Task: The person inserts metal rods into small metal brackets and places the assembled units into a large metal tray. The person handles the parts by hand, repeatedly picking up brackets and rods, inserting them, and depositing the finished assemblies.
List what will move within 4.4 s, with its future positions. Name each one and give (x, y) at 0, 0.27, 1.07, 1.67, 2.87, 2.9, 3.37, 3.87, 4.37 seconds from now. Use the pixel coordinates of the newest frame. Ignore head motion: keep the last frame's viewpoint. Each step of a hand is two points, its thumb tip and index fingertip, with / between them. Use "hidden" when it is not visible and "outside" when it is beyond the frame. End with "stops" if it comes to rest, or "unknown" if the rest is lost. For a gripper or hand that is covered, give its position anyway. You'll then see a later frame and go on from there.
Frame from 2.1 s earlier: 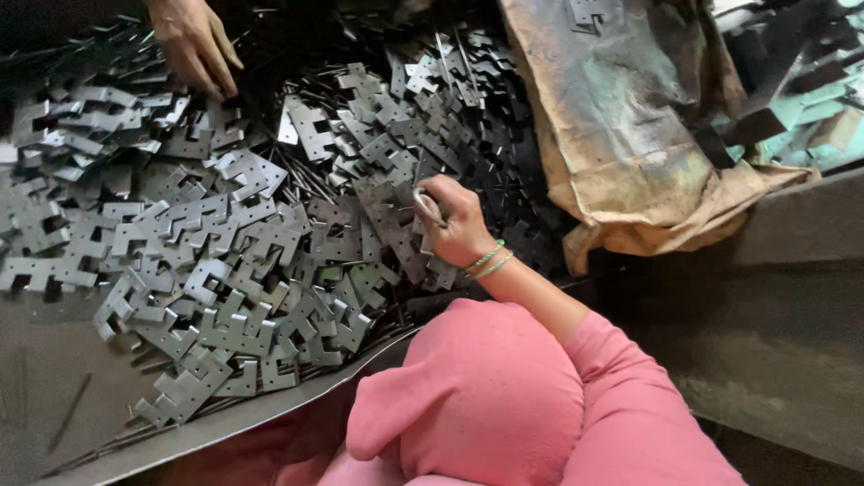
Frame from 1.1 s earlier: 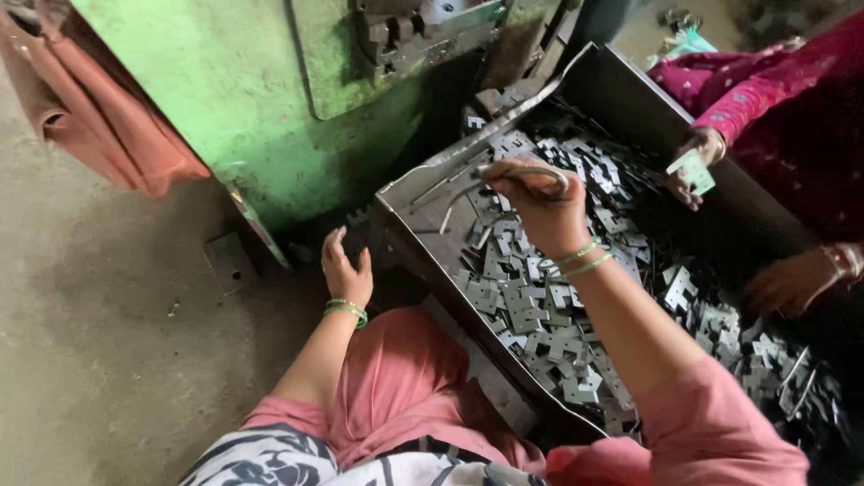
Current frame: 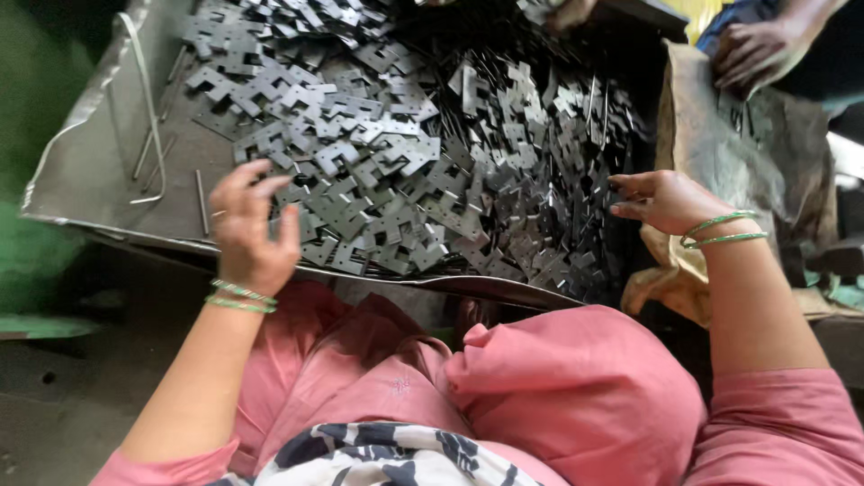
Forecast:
notched metal bracket: hidden hidden (530, 194) (544, 219) (541, 167) (547, 167) (812, 155) (794, 166) hidden
notched metal bracket: hidden hidden (553, 169) (616, 145) (547, 162) (557, 163) (814, 158) (801, 173) hidden
notched metal bracket: hidden hidden hidden hidden hidden hidden hidden (477, 129) (413, 110)
thin metal pin: hidden hidden hidden hidden hidden hidden (809, 157) (782, 166) hidden
left hand: (289, 209)/(281, 179) (427, 239)/(430, 209) (492, 233)/(484, 228) (503, 238)/(513, 229) (539, 192)/(535, 185) (544, 198)/(535, 183) (431, 214)/(417, 192) (440, 162)/(438, 152) (398, 167)/(404, 134)
right hand: (615, 211)/(613, 177) (588, 225)/(583, 192) (546, 199)/(541, 190) (609, 175)/(616, 172) (553, 211)/(552, 177) (561, 209)/(561, 177) (784, 207)/(788, 204) (478, 243)/(465, 215) (496, 219)/(474, 200)

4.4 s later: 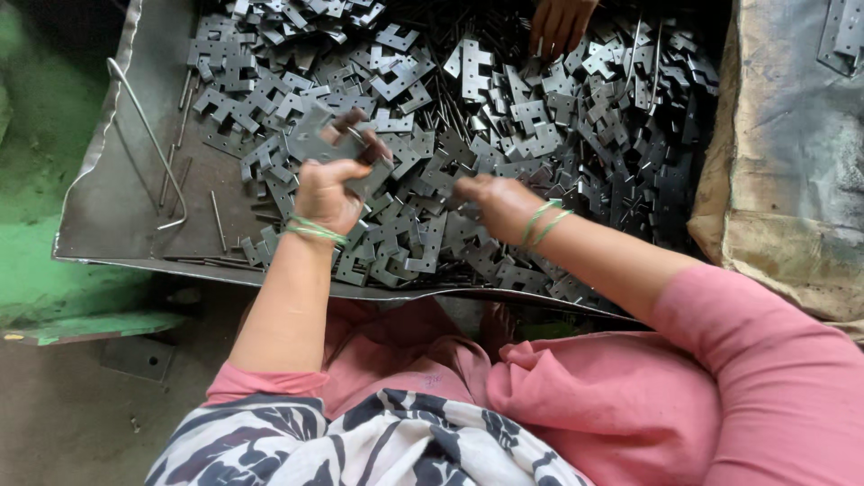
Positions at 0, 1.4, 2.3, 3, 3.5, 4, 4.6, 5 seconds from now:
notched metal bracket: (337, 142) (467, 188) outside outside outside outside outside hidden
notched metal bracket: (450, 182) (476, 185) outside outside outside outside outside hidden
notched metal bracket: hidden hidden (453, 151) (454, 189) (492, 225) (477, 228) (488, 148) (627, 117)
notched metal bracket: hidden hidden hidden (549, 144) (533, 160) (577, 148) (505, 141) (645, 113)
thin metal pin: hidden (471, 177) (854, 144) (854, 144) (854, 144) (854, 144) (854, 144) hidden
left hand: (367, 172)/(370, 133) (435, 151)/(478, 163) (451, 168)/(438, 153) (478, 173)/(471, 158) (515, 230)/(523, 201) (496, 230)/(497, 211) (468, 190)/(458, 163) (421, 261)/(437, 246)
right hand: (488, 212)/(462, 193) (497, 201)/(491, 153) (621, 166)/(599, 139) (557, 142)/(560, 133) (559, 149)/(549, 132) (582, 180)/(583, 148) (526, 181)/(517, 128) (649, 146)/(668, 98)

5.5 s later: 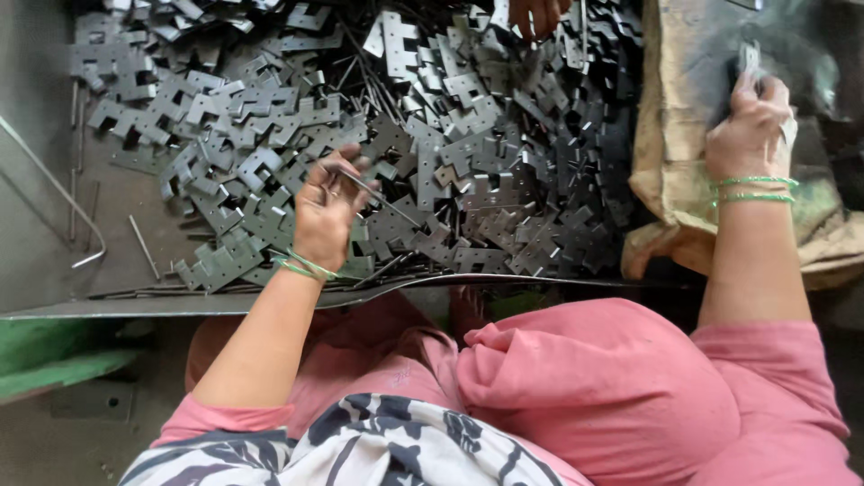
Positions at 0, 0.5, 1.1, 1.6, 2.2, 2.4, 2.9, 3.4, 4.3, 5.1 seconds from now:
notched metal bracket: (748, 65) (741, 102) hidden hidden hidden hidden hidden hidden hidden hidden
notched metal bracket: (752, 65) (747, 113) hidden hidden hidden hidden hidden hidden hidden hidden
notched metal bracket: hidden hidden (320, 210) (376, 203) (564, 100) (789, 44) (768, 71) (748, 96) hidden hidden
notched metal bracket: hidden hidden (515, 161) (384, 199) (571, 95) (793, 43) (774, 78) (756, 109) hidden hidden
notched metal bracket: hidden hidden hidden hidden hidden hidden hidden (371, 257) (404, 240) (545, 113)
notched metal bracket: hidden hidden hidden hidden hidden hidden hidden hidden (424, 174) (554, 111)
thin metal pin: (381, 200) (382, 254) (351, 233) (384, 208) hidden hidden hidden (739, 102) hidden hidden
left hand: (343, 174)/(346, 166) (389, 256)/(370, 246) (347, 226)/(341, 218) (362, 165)/(410, 171) (370, 269)/(369, 257) (400, 252)/(393, 242) (363, 254)/(360, 237) (352, 261)/(362, 251) (408, 211)/(424, 197) (357, 240)/(334, 207)
right hand: (738, 107)/(752, 58) (454, 249)/(443, 237) (541, 119)/(504, 130) (417, 225)/(388, 179) (600, 113)/(591, 83) (747, 93)/(748, 66) (489, 205)/(469, 176) (495, 202)/(475, 192) (434, 194)/(409, 157) (569, 129)/(565, 91)

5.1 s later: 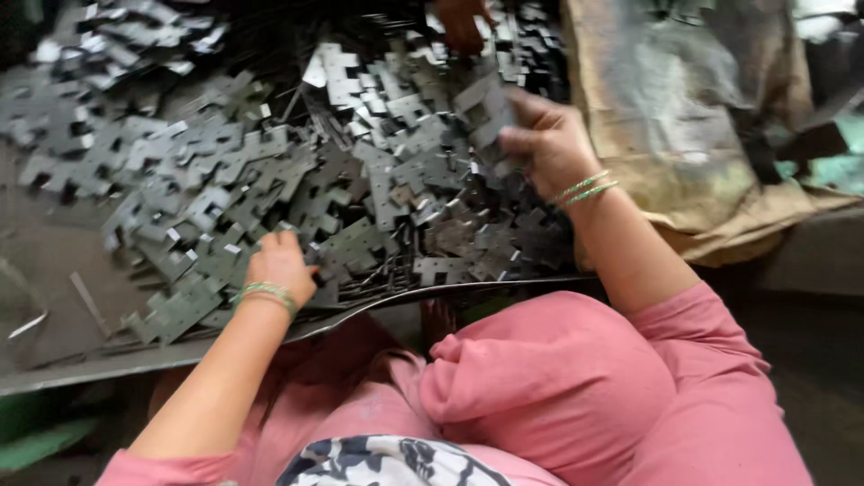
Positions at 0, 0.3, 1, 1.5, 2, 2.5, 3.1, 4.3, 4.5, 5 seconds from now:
notched metal bracket: (485, 124) (705, 55) hidden hidden hidden hidden hidden hidden hidden hidden
notched metal bracket: (493, 121) (709, 55) hidden hidden hidden hidden hidden hidden hidden hidden
notched metal bracket: hidden hidden (140, 213) (385, 264) (299, 249) (326, 241) (349, 252) (679, 87) stops
notched metal bracket: hidden hidden hidden hidden (399, 198) (333, 235) (356, 244) (689, 91) stops
notched metal bracket: hidden hidden hidden hidden hidden hidden hidden (320, 225) (199, 209) (356, 214)
thin metal pin: hidden hidden hidden hidden (320, 243) (330, 249) (345, 258) (669, 89) stops
left hand: (319, 268)/(291, 238) (314, 280)/(283, 241) (210, 231)/(181, 163) (378, 267)/(380, 264) (304, 211)/(317, 202) (285, 203)/(336, 206) (302, 212)/(366, 204) (287, 220)/(290, 191) (97, 182)/(151, 156) (360, 218)/(364, 213)
right hand: (509, 137)/(501, 101) (698, 100)/(720, 47) (450, 170)/(407, 144) (440, 170)/(418, 163) (403, 201)/(389, 176) (363, 267)/(317, 229) (380, 250)/(319, 246) (570, 116)/(573, 84) (461, 226)/(436, 217) (454, 221)/(451, 210)

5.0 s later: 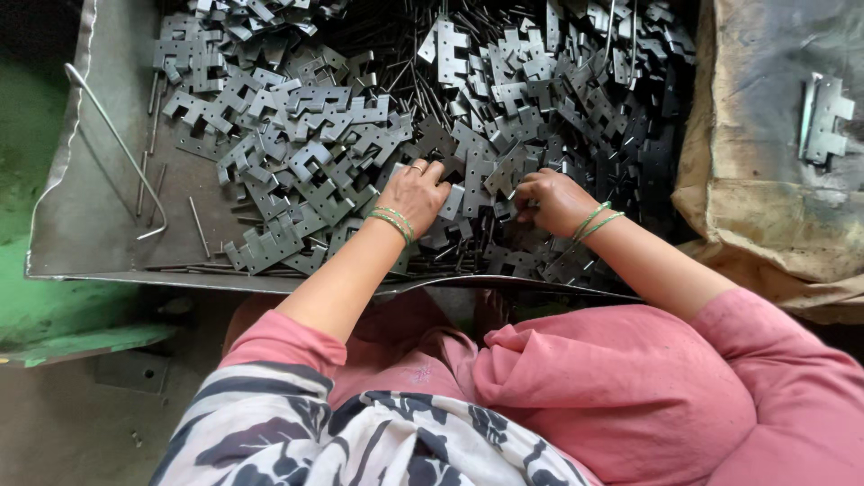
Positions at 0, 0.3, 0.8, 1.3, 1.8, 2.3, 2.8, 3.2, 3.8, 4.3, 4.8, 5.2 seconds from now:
notched metal bracket: (429, 193) (431, 177) (364, 181) (471, 177) (839, 92) (815, 114) (815, 114) hidden hidden hidden hidden hidden
notched metal bracket: (520, 209) (530, 189) (529, 146) (482, 171) (843, 92) (823, 130) (823, 130) hidden hidden hidden hidden hidden
notched metal bracket: hidden hidden hidden hidden hidden (436, 222) (380, 161) (446, 244) (354, 197) (474, 167) (838, 95) (808, 122)
notched metal bracket: hidden hidden hidden hidden hidden (520, 181) (532, 161) (574, 163) (513, 162) (484, 160) (842, 95) (817, 135)
notched metal bracket: hidden hidden hidden hidden hidden hidden hidden hidden hidden hidden (427, 210) (359, 171)
thin metal pin: hidden hidden (396, 187) (457, 184) (616, 154) (803, 120) (803, 120) hidden hidden hidden hidden hidden
thin metal pin: hidden hidden hidden hidden hidden (430, 230) (418, 221) (408, 214) (391, 201) (518, 178) (663, 151) (796, 127)
left hand: (432, 199)/(436, 194) (439, 188)/(437, 185) (374, 151)/(382, 144) (467, 196)/(470, 186) (421, 253)/(441, 232) (418, 228)/(415, 221) (352, 202)/(345, 145) (442, 266)/(432, 246) (351, 160)/(372, 164) (466, 194)/(469, 175) (413, 236)/(425, 224) (320, 143)/(337, 145)
right hand: (523, 219)/(522, 207) (540, 179)/(534, 168) (530, 175)/(512, 140) (507, 196)/(489, 155) (812, 148)/outside (521, 200)/(523, 164) (540, 152)/(536, 144) (588, 120)/(564, 143) (518, 173)/(510, 133) (507, 176)/(492, 131) (827, 138)/(858, 100) (529, 261)/(535, 215)

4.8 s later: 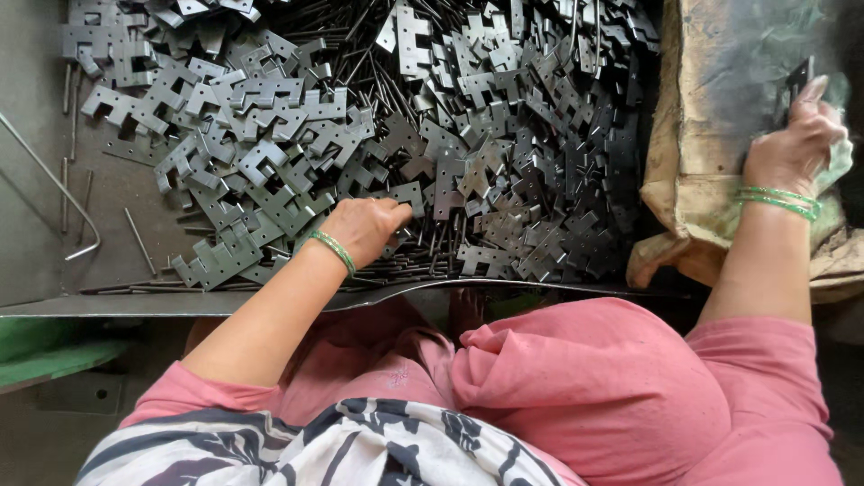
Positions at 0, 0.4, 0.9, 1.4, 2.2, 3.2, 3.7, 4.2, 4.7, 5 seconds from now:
notched metal bracket: (802, 84) (775, 110) hidden hidden hidden hidden hidden hidden hidden hidden
notched metal bracket: (806, 84) (783, 123) hidden hidden hidden hidden hidden hidden hidden hidden
notched metal bracket: (402, 201) (327, 162) (317, 165) (309, 168) (613, 93) hidden hidden hidden hidden hidden
notched metal bracket: hidden (501, 227) (502, 217) (534, 149) (621, 89) hidden hidden hidden hidden hidden
notched metal bracket: hidden hidden hidden hidden hidden (386, 204) (407, 202) (367, 195) (423, 203) (574, 115)
notched metal bracket: hidden hidden hidden hidden hidden (510, 206) (519, 183) (509, 174) (431, 200) (583, 110)
thin metal pin: (638, 140) (763, 116) hidden hidden hidden hidden hidden hidden hidden hidden
thin metal pin: hidden hidden hidden hidden hidden hidden hidden (372, 195) (420, 189) hidden
left hand: (388, 229)/(400, 216) (282, 132)/(302, 135) (430, 245)/(430, 245) (340, 157)/(343, 154) (428, 243)/(449, 211) (318, 166)/(312, 140) (400, 226)/(400, 226) (375, 172)/(385, 165) (386, 170)/(440, 174) (446, 220)/(428, 177)
right hand: (790, 126)/(819, 89) (506, 252)/(512, 205) (513, 227)/(522, 205) (540, 147)/(535, 124) (639, 115)/(640, 76) (508, 223)/(508, 208) (543, 159)/(547, 155) (523, 179)/(512, 147) (435, 243)/(406, 190) (613, 128)/(611, 89)

